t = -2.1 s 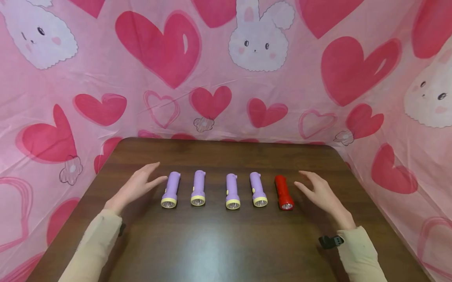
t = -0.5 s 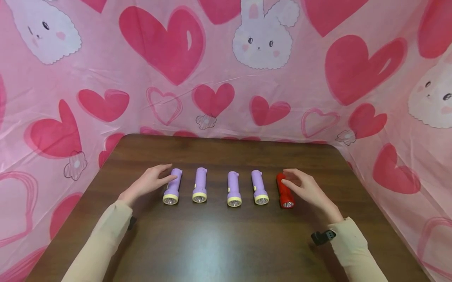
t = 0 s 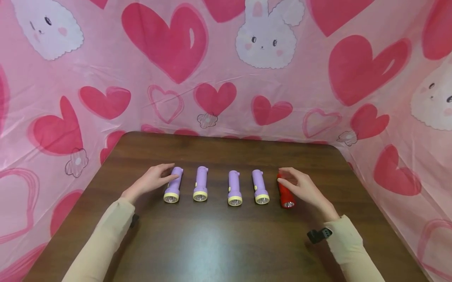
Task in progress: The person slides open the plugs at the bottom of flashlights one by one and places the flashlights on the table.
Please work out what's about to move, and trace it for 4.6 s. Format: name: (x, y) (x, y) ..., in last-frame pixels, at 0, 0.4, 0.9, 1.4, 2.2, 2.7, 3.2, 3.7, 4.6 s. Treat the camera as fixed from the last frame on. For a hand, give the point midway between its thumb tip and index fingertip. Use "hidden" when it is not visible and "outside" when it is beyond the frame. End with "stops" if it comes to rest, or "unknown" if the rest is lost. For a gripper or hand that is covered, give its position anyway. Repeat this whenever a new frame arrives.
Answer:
right hand: (280, 177) (275, 176) (270, 177) (263, 178) (254, 179) (248, 179) (241, 178) (235, 180) (226, 182)

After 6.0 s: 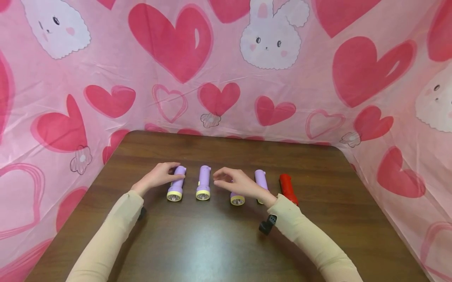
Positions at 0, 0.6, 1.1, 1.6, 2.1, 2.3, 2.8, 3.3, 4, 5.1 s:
right hand: (214, 182) (209, 183) (204, 185) (198, 186) (190, 189) (188, 189) (182, 191) (179, 191) (176, 195) (178, 195)

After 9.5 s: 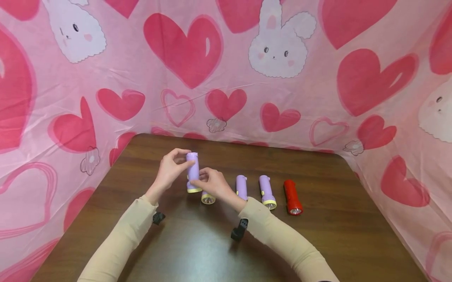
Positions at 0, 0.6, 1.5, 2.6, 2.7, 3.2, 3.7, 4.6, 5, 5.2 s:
purple flashlight with yellow rim: (194, 172) (199, 174) (208, 174) (215, 174) (215, 175) (216, 175) stops
left hand: (191, 157) (194, 157) (200, 158) (206, 162) (206, 163) (207, 163) (207, 162) (210, 163) stops
right hand: (193, 180) (199, 181) (208, 182) (216, 182) (216, 182) (218, 182) stops

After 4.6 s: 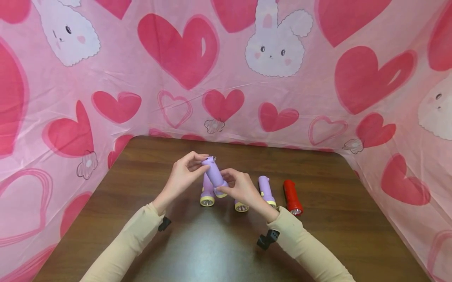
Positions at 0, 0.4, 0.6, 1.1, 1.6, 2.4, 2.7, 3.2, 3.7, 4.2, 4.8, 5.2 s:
purple flashlight with yellow rim: (215, 176) (216, 176) (216, 176) (216, 176) (217, 175) (217, 175) (216, 175) (215, 176) (213, 176) (210, 177) (207, 177) (203, 178)
right hand: (217, 183) (217, 184) (218, 183) (219, 183) (218, 183) (219, 181) (218, 183) (217, 183) (214, 185) (212, 186) (208, 186) (205, 186)

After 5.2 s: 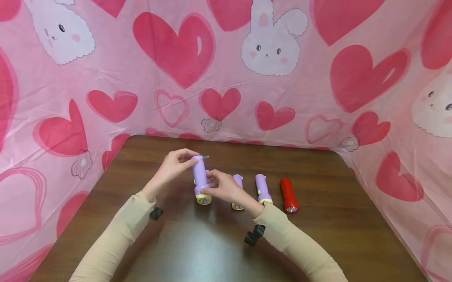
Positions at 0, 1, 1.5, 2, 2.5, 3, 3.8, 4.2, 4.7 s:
purple flashlight with yellow rim: (200, 176) (190, 177) (187, 178) (183, 179) (179, 180) (177, 182) stops
left hand: (198, 159) (188, 159) (185, 160) (182, 161) (179, 164) (178, 166) stops
right hand: (202, 185) (192, 187) (187, 188) (183, 189) (178, 190) (177, 192) (176, 197) stops

